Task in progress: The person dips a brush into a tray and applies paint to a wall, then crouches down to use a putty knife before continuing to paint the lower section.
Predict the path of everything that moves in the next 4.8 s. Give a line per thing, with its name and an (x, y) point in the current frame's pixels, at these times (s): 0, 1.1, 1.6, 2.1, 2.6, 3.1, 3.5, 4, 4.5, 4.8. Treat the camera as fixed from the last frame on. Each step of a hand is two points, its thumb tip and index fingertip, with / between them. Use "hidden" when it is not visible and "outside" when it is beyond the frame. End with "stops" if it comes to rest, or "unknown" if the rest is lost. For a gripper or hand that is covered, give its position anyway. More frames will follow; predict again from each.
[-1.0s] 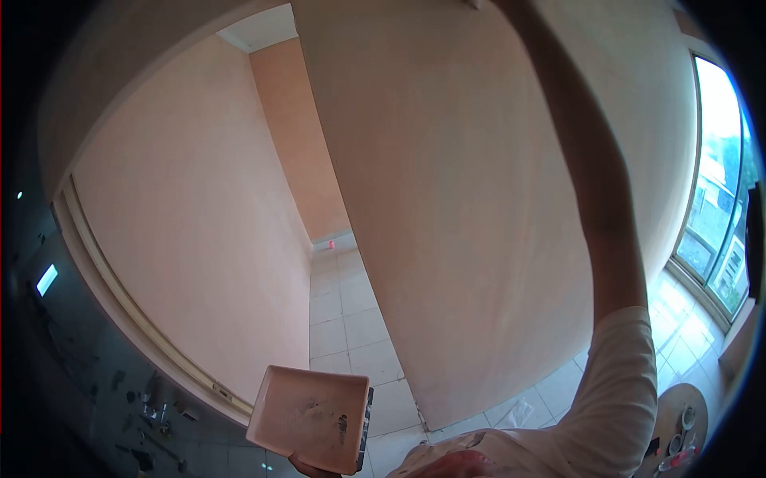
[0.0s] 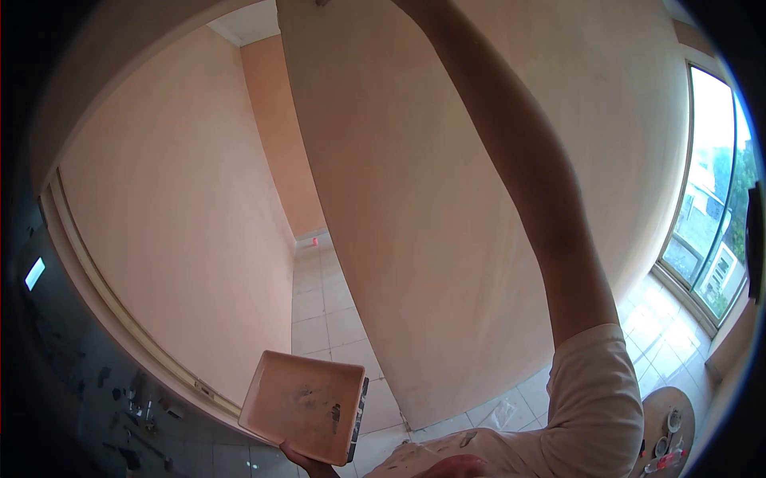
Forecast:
peach paint tray: (305, 406) (304, 412) (298, 411) (303, 412) (300, 415) (295, 414) (279, 407) (275, 409) (267, 421) (275, 428)
paintbrush with orange-tipped handle: hidden (263, 32) (314, 176) (352, 263) (373, 307) (395, 347) (414, 380) (281, 425) (275, 431) (272, 392)
left hand: (287, 443)/(295, 423) (278, 444)/(287, 425) (271, 438)/(282, 419) (275, 437)/(289, 420) (276, 442)/(286, 427) (270, 441)/(283, 428) (238, 423)/(257, 415) (240, 421)/(260, 415) (236, 431)/(255, 426) (238, 442)/(255, 435)
right hand: outside (267, 32)/(269, 10) (325, 37)/(324, 14) (356, 52)/(361, 37) (373, 318)/(366, 309) (491, 464)/(497, 468) (410, 382)/(417, 383) (285, 429)/(278, 421) (279, 441)/(274, 431) (266, 409)/(264, 395)

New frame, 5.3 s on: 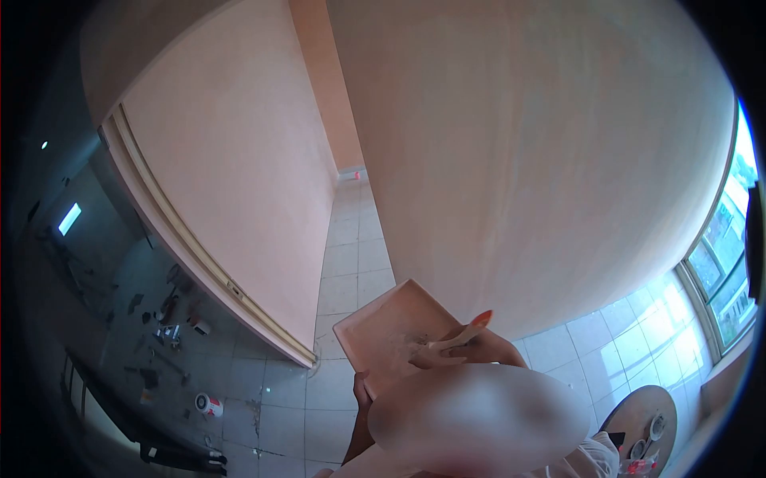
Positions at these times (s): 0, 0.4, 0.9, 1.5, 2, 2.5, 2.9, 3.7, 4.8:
peach paint tray: (401, 338) (383, 343) (390, 351) (396, 347) (397, 346) (393, 351) stops
paintbrush with orange-tipped handle: (451, 342) (442, 348) (484, 21) (486, 88) (484, 134) (460, 98) (542, 45) (585, 58) hidden
left hand: (366, 373)/(377, 357) (351, 373)/(362, 357) (352, 377)/(359, 356) (363, 374)/(371, 355) (364, 373)/(369, 355) (363, 379)/(369, 360) (362, 378)/(369, 360) (366, 379)/(369, 363) (366, 383)/(372, 363)
right hand: (450, 359)/(443, 342) (435, 359)/(434, 344) (477, 38)/(468, 18) outside (487, 145)/(477, 130) (474, 106)/(456, 95) (547, 56)/(541, 39) (558, 57)/(555, 40) (581, 48)/(578, 34)

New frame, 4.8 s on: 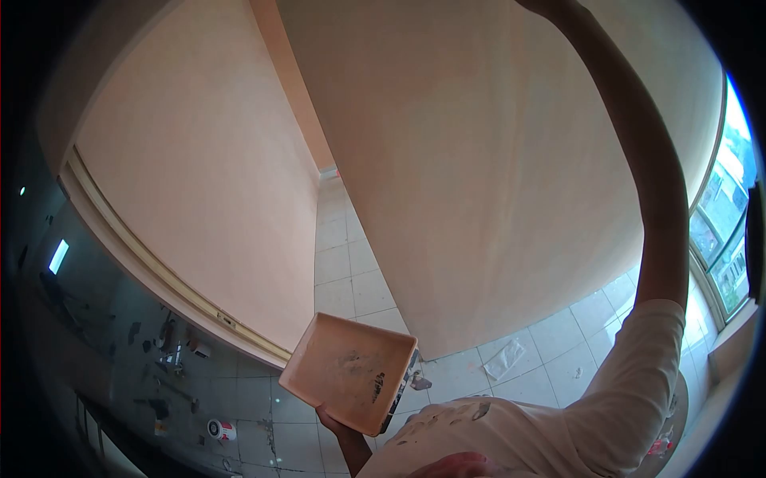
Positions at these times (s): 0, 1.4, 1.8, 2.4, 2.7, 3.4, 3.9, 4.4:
paintbrush with orange-tipped handle: hidden (478, 21) (466, 258) (410, 353) (380, 388) (421, 311) (418, 220) (433, 223)
right hand: outside (452, 31)/(437, 9) (462, 268)/(459, 255) (408, 364)/(399, 352) (386, 392)/(376, 383) (413, 318)/(409, 300) (427, 229)/(408, 219) (413, 89)/(389, 63)

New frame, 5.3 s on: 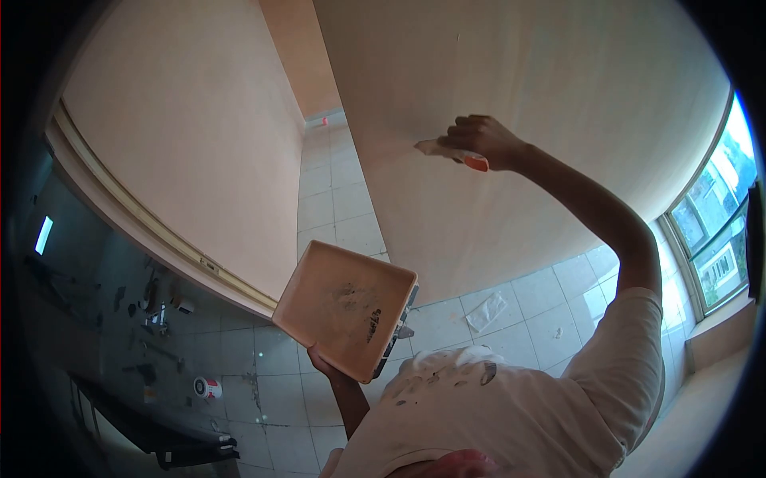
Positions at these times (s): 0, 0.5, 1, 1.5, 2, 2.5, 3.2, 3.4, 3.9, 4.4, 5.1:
paintbrush with orange-tipped handle: (451, 153) (463, 77) (529, 17) (479, 21) (471, 101) (468, 139) (453, 201) (464, 269) (465, 294) (466, 316) (400, 325)
left hand: (312, 342)/(322, 321) (314, 339)/(325, 318) (315, 340)/(323, 320) (317, 341)/(327, 321) (319, 339)/(330, 320) (321, 339)/(331, 321) (317, 341)/(326, 323) (314, 340)/(326, 321) (314, 344)/(327, 320) (315, 341)/(325, 319) (330, 347)/(331, 329)
right hand: (457, 141)/(441, 132) (470, 85)/(454, 73) (491, 6)/outside (482, 29)/(477, 13) (472, 106)/(469, 95) (477, 136)/(467, 124) (450, 209)/(452, 199) (457, 270)/(468, 268) (499, 370)/(504, 376) (460, 312)/(468, 317) (406, 331)/(392, 324)

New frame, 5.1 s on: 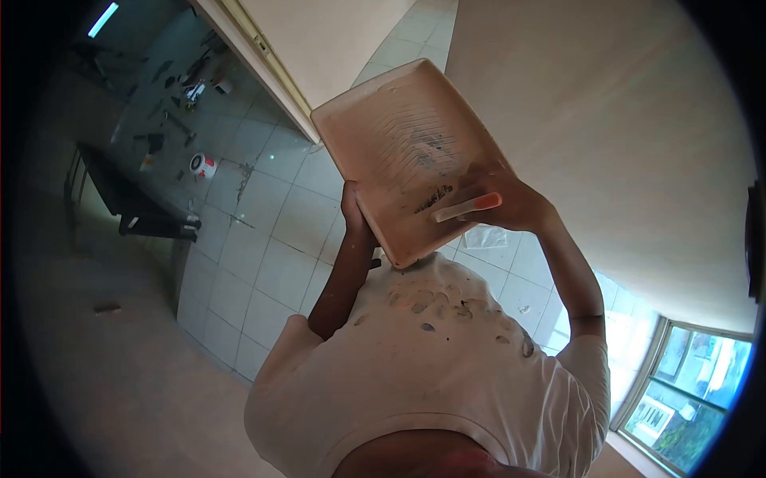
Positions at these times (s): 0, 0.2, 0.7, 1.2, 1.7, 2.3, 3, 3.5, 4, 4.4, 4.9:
peach paint tray: (413, 159) (411, 165) (414, 163) (382, 127) (370, 118) (374, 117) (368, 113) (369, 113) (397, 145) (436, 180) (422, 172)
paintbrush with orange-tipped handle: (463, 209) (486, 181) (531, 137) hidden hidden hidden (545, 91) (400, 158) (498, 142) (499, 200) (505, 186)
left hand: (362, 181)/(374, 160) (364, 187)/(373, 167) (356, 189)/(373, 165) (321, 147)/(346, 127) (317, 132)/(342, 117) (322, 129)/(347, 116) (310, 125)/(337, 110) (319, 119)/(344, 112) (338, 155)/(362, 138) (380, 183)/(401, 165) (366, 177)/(388, 158)
right hand: (465, 221)/(455, 202) (482, 201)/(475, 179) (541, 137)/(517, 115) unknown

